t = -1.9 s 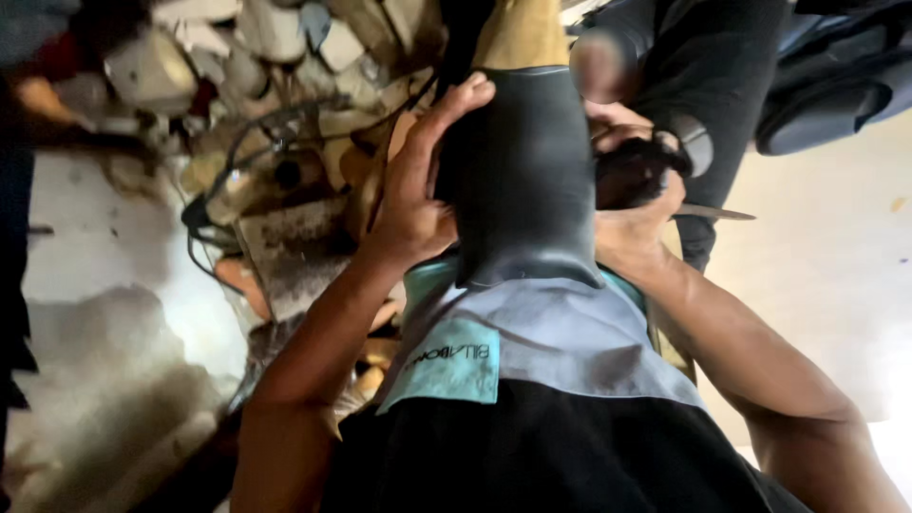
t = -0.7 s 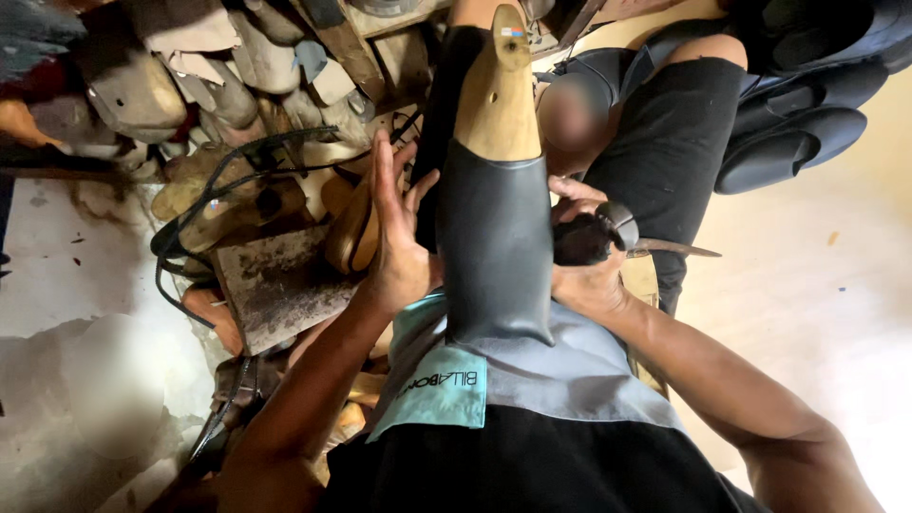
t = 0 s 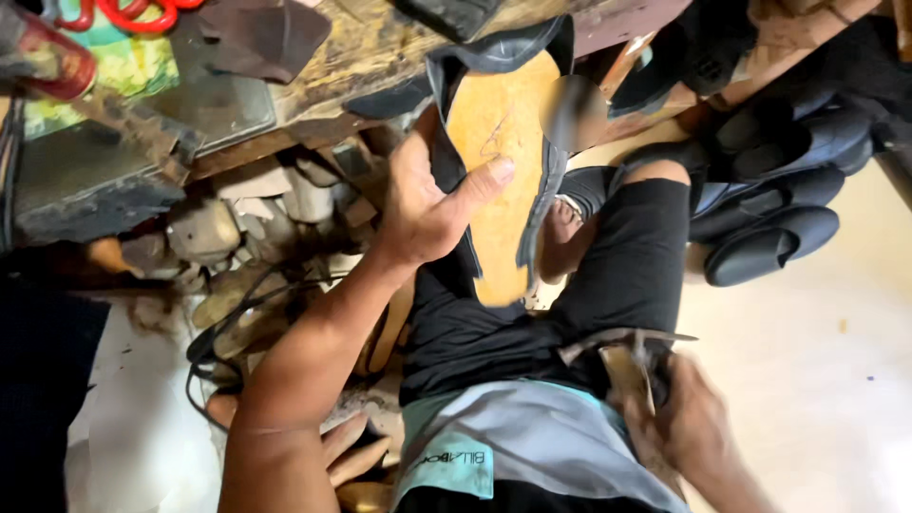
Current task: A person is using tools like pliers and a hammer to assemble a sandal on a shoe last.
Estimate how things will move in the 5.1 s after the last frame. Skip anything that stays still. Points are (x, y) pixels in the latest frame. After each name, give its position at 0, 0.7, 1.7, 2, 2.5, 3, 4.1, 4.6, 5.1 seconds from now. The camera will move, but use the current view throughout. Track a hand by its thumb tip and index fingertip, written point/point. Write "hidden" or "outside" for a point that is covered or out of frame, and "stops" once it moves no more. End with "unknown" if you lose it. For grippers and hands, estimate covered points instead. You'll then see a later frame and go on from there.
wooden shoe last with black sandal upper: (499, 157) (691, 231) (679, 213) (619, 209) (608, 213) (630, 227) (529, 171) (478, 205) (506, 194)
black-handled lasting pliers: (653, 388) (720, 271) (756, 276) (686, 262) (681, 245) (676, 235) (611, 127) (539, 164) (578, 155)
left hand: (507, 169)/(490, 108) (695, 242)/(746, 165) (684, 217)/(736, 144) (668, 255)/(657, 179) (664, 205)/(658, 182) (665, 204)/(661, 190) (546, 204)/(492, 133) (485, 172)/(448, 166) (474, 178)/(472, 148)
right hand: (628, 387)/(657, 358) (721, 274)/(679, 284) (724, 304)/(693, 298) (681, 269)/(680, 237) (701, 271)/(694, 263) (693, 252)/(699, 208) (537, 156)/(590, 143) (497, 176)/(530, 171) (530, 159)/(570, 163)

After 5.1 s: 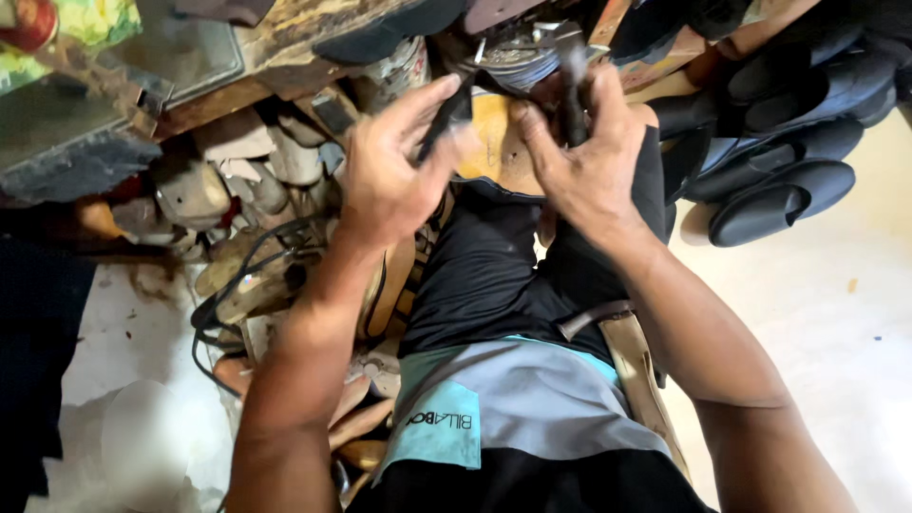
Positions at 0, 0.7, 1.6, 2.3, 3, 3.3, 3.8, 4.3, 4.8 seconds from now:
wooden shoe last with black sandal upper: (494, 140) (652, 130) (658, 158) (641, 161) (639, 153) (698, 135) (683, 100) (714, 101) (634, 100)
black-handled lasting pliers: (573, 93) (717, 156) (721, 180) (665, 199) (705, 183) (755, 157) (704, 146) (755, 127) (660, 131)
left hand: (459, 121)/(458, 89) (658, 135)/(671, 65) (674, 161)/(695, 115) (643, 170)/(676, 134) (656, 155)/(687, 111) (690, 140)/(753, 81) (677, 105)/(735, 47) (686, 114)/(753, 40) (662, 226)/(655, 15)
right hand: (520, 99)/(564, 102) (715, 176)/(711, 201) (708, 199)/(716, 219) (680, 226)/(681, 216) (693, 190)/(663, 208) (760, 179)/(763, 148) (718, 182)/(720, 166) (805, 174)/(796, 160) (718, 162)/(710, 151)

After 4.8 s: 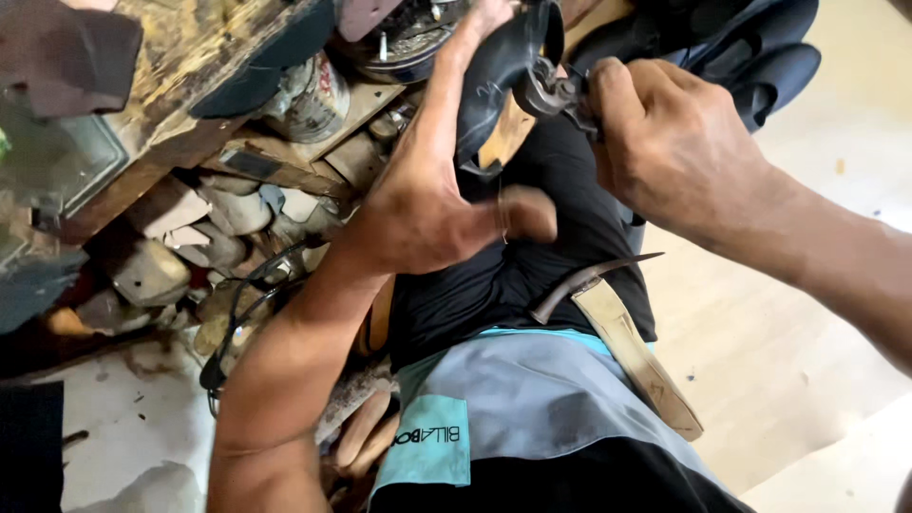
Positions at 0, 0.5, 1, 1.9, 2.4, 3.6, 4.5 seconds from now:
wooden shoe last with black sandal upper: (499, 97) (495, 116) (492, 136) (508, 124) (541, 120) (500, 144) (497, 157)
black-handled lasting pliers: (567, 97) (558, 113) (557, 142) (563, 134) (591, 134) (559, 152) (550, 172)
left hand: (562, 226)/outside (487, 113)/(504, 48) (493, 136)/(506, 71) (493, 128)/(506, 65) (540, 143)/(543, 74) (498, 144)/(506, 83) (494, 153)/(499, 62)
right hand: (636, 114)/(622, 107) (612, 132)/(622, 128) (616, 126)/(608, 120) (610, 141)/(605, 137) (610, 194)/(639, 182) (613, 166)/(621, 168) (592, 161)/(589, 131)

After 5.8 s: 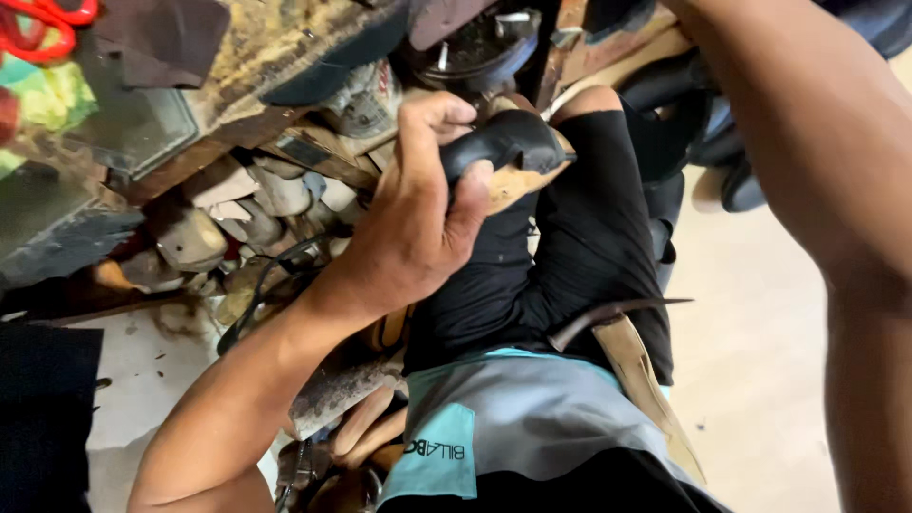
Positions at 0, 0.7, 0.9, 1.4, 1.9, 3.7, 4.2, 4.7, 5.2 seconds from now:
wooden shoe last with black sandal upper: (506, 160) (510, 127) (583, 163) (648, 216) (651, 221) (599, 221) (615, 217) (598, 243) (597, 246)
cobbler's hammer with pale wooden handle: (631, 370) (631, 370) (631, 370) (648, 383) (887, 240) (746, 220) (829, 203) (786, 214) (764, 194)
left hand: (481, 161)/(467, 112) (519, 96)/(445, 23) (644, 120)/(614, 12) (715, 163)/(708, 103) (701, 189)/(690, 131) (656, 191)/(656, 161) (660, 193)/(667, 154) (642, 223)/(622, 210) (644, 222)/(622, 209)
right hand: (593, 12)/(607, 26) (507, 219)/(509, 107) (535, 223)/(574, 180) (634, 390)/(670, 366) (862, 237)/(868, 228) (731, 252)/(760, 205) (759, 241)/(764, 209) (765, 265)/(776, 215) (748, 254)/(776, 196)

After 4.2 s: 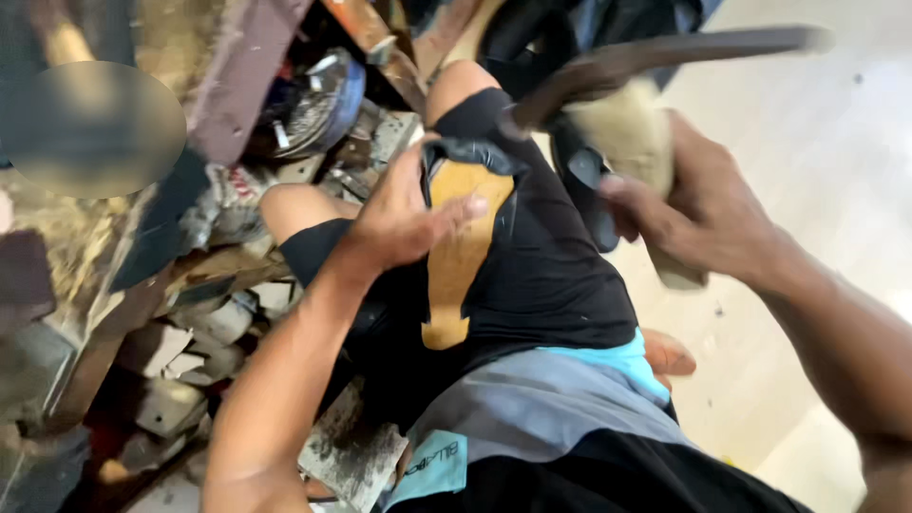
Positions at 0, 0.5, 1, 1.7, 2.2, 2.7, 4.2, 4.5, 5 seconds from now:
wooden shoe last with black sandal upper: (463, 239) (436, 293) (438, 296) (417, 273) (444, 224) (429, 213) (481, 208) (498, 209) (501, 196)
black-handled lasting pliers: hidden hidden hidden hidden outside outside (605, 139) (542, 235) (537, 216)
cobbler's hammer with pale wooden handle: (634, 135) (579, 187) (562, 168) (577, 369) (577, 354) stops
left hand: (485, 201)/(480, 156) (458, 261)/(445, 249) (458, 260)/(446, 247) (417, 257)/(408, 196) (465, 179)/(428, 98) (447, 190)/(433, 72) (501, 194)/(484, 112) (515, 212)/(503, 147) (508, 209)/(505, 156)
right hand: (592, 201)/(591, 162) (588, 241)/(576, 187) (579, 228)/(575, 162) (585, 357)/(610, 354) outside outside (574, 155)/(573, 158) (542, 246)/(526, 268) (530, 230)/(531, 261)

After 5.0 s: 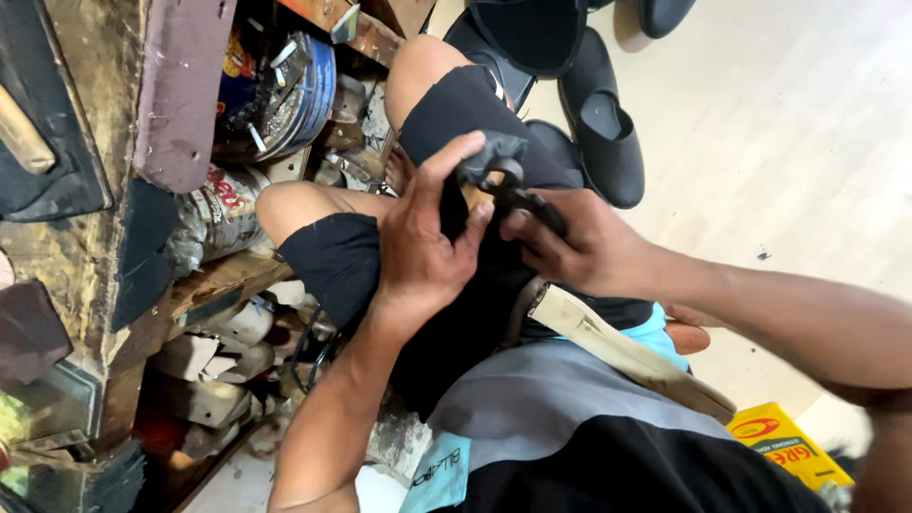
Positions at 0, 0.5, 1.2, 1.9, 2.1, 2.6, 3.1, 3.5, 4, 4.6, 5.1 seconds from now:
wooden shoe last with black sandal upper: (477, 185) (416, 220) (386, 194) (382, 202) (376, 204) (383, 208) (392, 198) (392, 198) (404, 189) (402, 195) (410, 198)
black-handled lasting pliers: (524, 200) (592, 169) (475, 129) (476, 133) (481, 143) (491, 142) (500, 131) (501, 129) (522, 123) (515, 147) (516, 153)
left hand: (488, 199)/(475, 140) (421, 229)/(365, 121) (394, 164)/(395, 131) (390, 159)/(403, 138) (406, 161)/(399, 117) (415, 164)/(408, 131) (428, 152)/(421, 121) (435, 151)/(425, 123) (446, 143)/(438, 111) (438, 155)/(426, 109) (441, 159)/(439, 119)
right hand: (518, 217)/(523, 251) (556, 227)/(571, 235) (517, 160)/(508, 140) (519, 162)/(516, 141) (520, 137)/(508, 112) (539, 133)/(510, 98) (550, 123)/(507, 90) (552, 128)/(519, 100) (556, 143)/(532, 116) (563, 165)/(540, 124) (561, 157)/(541, 128)

